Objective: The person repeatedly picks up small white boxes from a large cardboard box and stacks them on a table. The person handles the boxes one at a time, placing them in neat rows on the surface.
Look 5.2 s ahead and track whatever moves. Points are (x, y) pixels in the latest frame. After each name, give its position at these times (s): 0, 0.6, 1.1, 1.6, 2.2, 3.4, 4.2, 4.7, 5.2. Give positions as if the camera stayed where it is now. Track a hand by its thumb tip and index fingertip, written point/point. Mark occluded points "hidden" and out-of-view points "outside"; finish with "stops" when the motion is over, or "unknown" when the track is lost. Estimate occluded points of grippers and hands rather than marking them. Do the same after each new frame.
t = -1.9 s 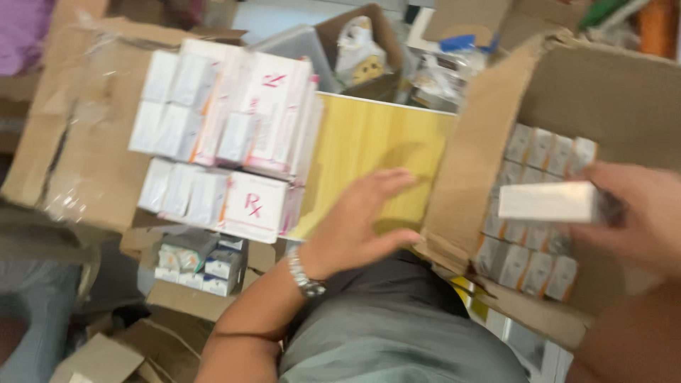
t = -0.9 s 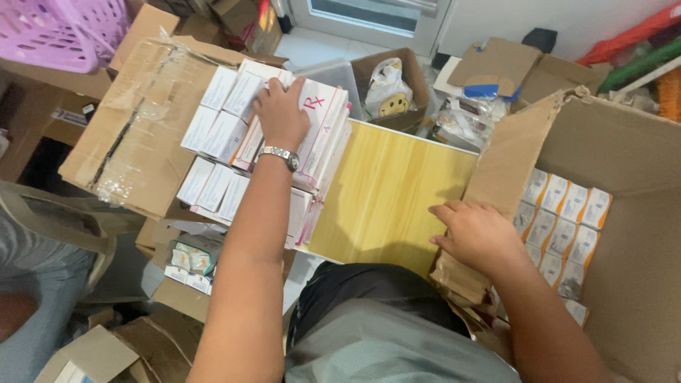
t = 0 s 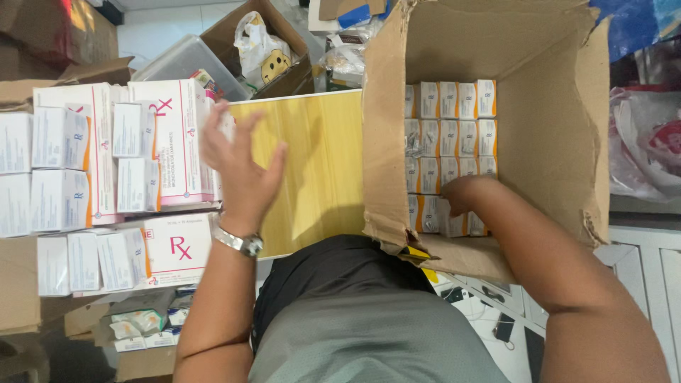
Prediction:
small white and orange medicine box: hidden (449, 150) (121, 167) (87, 185) (81, 199) stops
small white and orange medicine box: hidden hidden hidden hidden hidden (420, 137) (185, 153) (85, 113) (84, 128)
left hand: (282, 151)/(259, 116) (327, 237)/(305, 184) (142, 200)/(106, 168) (113, 207)/(84, 197) (298, 201)/(282, 173) (388, 245)/(396, 224) (200, 177)/(154, 143) (104, 127)/(74, 89) (137, 132)/(76, 97)
right hand: (443, 218)/(445, 201) (462, 162)/(452, 118) (328, 218)/(307, 182) (329, 217)/(314, 189) (425, 137)/(432, 129) (427, 121)/(435, 107) (337, 205)/(329, 180) (338, 200)/(330, 178) (346, 195)/(335, 178)

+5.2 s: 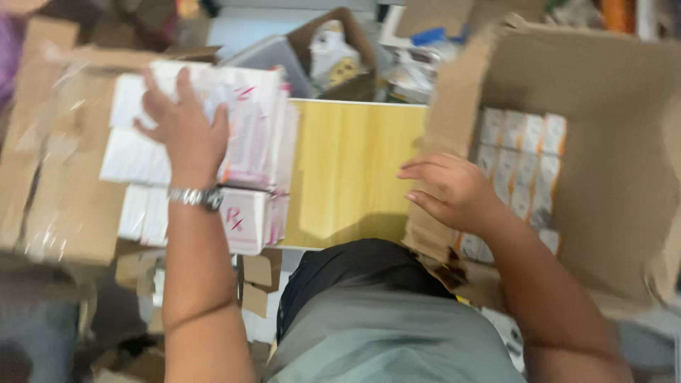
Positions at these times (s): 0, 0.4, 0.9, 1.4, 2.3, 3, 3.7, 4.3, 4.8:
small white and orange medicine box: hidden hidden hidden (487, 187) (197, 151) stops
small white and orange medicine box: hidden hidden hidden hidden hidden hidden (531, 182) (312, 143) (201, 91)
left hand: (224, 109)/(182, 71) (393, 180)/(387, 131) (480, 246)/(493, 236) (446, 239)/(446, 163) (211, 171)/(186, 161) (351, 186)/(339, 157) (355, 204)/(346, 177) (315, 170)/(288, 137) (209, 112)/(183, 101)
right hand: (408, 196)/(401, 177) (538, 196)/(540, 176) (537, 250)/(526, 233) (498, 209)/(496, 159) (395, 197)/(392, 173) (527, 236)/(529, 211) (531, 183)/(546, 162) (365, 214)/(359, 167) (363, 230)/(354, 195)

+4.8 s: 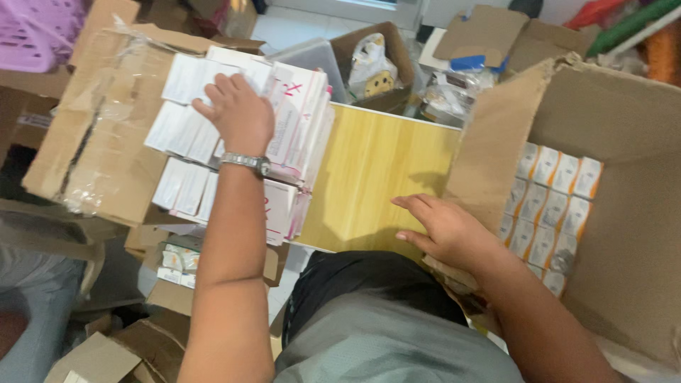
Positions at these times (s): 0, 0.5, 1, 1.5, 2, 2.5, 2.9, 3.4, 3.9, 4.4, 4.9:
small white and orange medicine box: hidden hidden hidden (591, 119) (327, 166) (239, 201) stops
small white and orange medicine box: hidden hidden hidden hidden hidden hidden hidden hidden (504, 163) (503, 193) (280, 190)
left hand: (259, 98)/(237, 84) (454, 233)/(480, 192) (481, 273)/(498, 252) (489, 240)/(494, 167) (320, 192)/(308, 158) (248, 215)/(236, 211) (351, 198)/(319, 178) (475, 262)/(496, 247) (470, 259)/(488, 244) (472, 225)/(471, 155) (287, 201)/(274, 181)
right hand: (398, 237)/(394, 201) (544, 146)/(546, 124) (516, 162)/(540, 128) (591, 119)/(638, 98) (401, 184)/(410, 154) (405, 197)/(407, 174) (561, 143)/(574, 139) (468, 164)/(477, 143) (494, 170)/(504, 137) (532, 193)/(526, 159) (456, 186)/(453, 156)

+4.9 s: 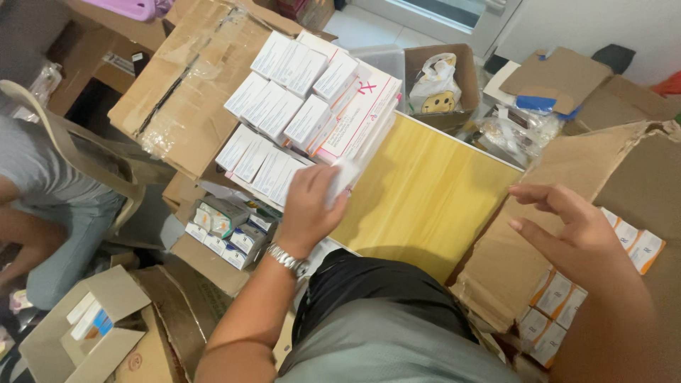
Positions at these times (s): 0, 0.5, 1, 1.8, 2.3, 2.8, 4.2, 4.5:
small white and orange medicine box: (340, 181) (315, 190) (309, 192) stops
small white and orange medicine box: hidden hidden hidden (627, 232) (361, 118) (348, 128) hidden hidden
left hand: (343, 194)/(337, 171) (315, 198)/(312, 190) (349, 206)/(328, 195) (544, 274)/(587, 223) (354, 143)/(351, 124) (346, 139)/(345, 131) (383, 95)/(404, 80) (369, 98)/(380, 75)
right hand: (515, 223)/(520, 193) (624, 228)/(624, 220) (499, 241)/(497, 230) (630, 266)/(666, 224) (641, 195)/(664, 180) (568, 240)/(579, 218) (485, 220)/(500, 195) (605, 183)/(616, 176)

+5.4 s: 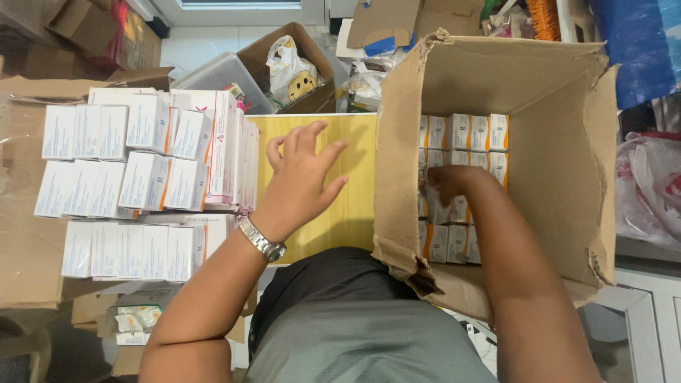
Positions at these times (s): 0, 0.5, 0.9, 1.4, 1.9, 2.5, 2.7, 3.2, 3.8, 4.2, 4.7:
small white and orange medicine box: (437, 199) (462, 150) (401, 180) (178, 165) (171, 169) (175, 176) stops
small white and orange medicine box: hidden hidden hidden hidden hidden (444, 169) (449, 149) (343, 199) (207, 248) (213, 250) (213, 250)
left hand: (344, 181)/(345, 146) (365, 193)/(367, 159) (384, 219)/(379, 165) (173, 195)/(152, 173) (192, 178)/(164, 162) (292, 196)/(282, 175) (318, 205)/(311, 182) (337, 232)/(325, 177) (217, 259)/(198, 244) (265, 256)/(218, 273) (347, 227)/(322, 219)
right hand: (446, 203)/(430, 183) (467, 163)/(455, 141) (417, 199)/(407, 159) (426, 124)/(432, 118) (425, 203)/(418, 183) (442, 172)/(442, 139) (450, 148)/(457, 116) (350, 210)/(348, 168) (338, 220)/(327, 183) (505, 101)/(507, 102) (446, 174)/(468, 147)

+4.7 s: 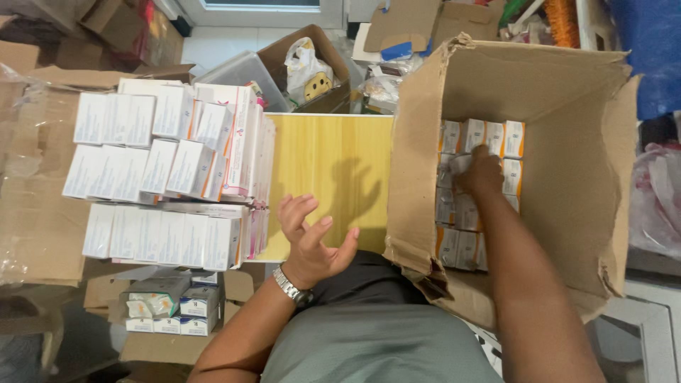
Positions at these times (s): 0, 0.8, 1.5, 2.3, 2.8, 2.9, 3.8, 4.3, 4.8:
small white and orange medicine box: (464, 168) (511, 115) (133, 199) (91, 232) (79, 242) stops
small white and orange medicine box: hidden hidden hidden hidden (473, 137) (471, 137) (338, 159) (111, 239) (103, 240)
left hand: (351, 229)/(327, 219) (354, 237)/(341, 195) (127, 222)/(69, 217) (156, 222)/(66, 239) (340, 224)/(331, 196) (334, 225)/(323, 200) (335, 238)/(293, 176) (125, 247)/(76, 240) (112, 248)/(63, 245)
right hand: (454, 181)/(478, 155) (505, 136)/(526, 108) (334, 212)/(324, 176) (486, 89)/(495, 101) (466, 147)/(492, 133) (456, 154)/(484, 125) (362, 195)/(362, 154) (328, 242)/(314, 217) (335, 241)/(321, 220)

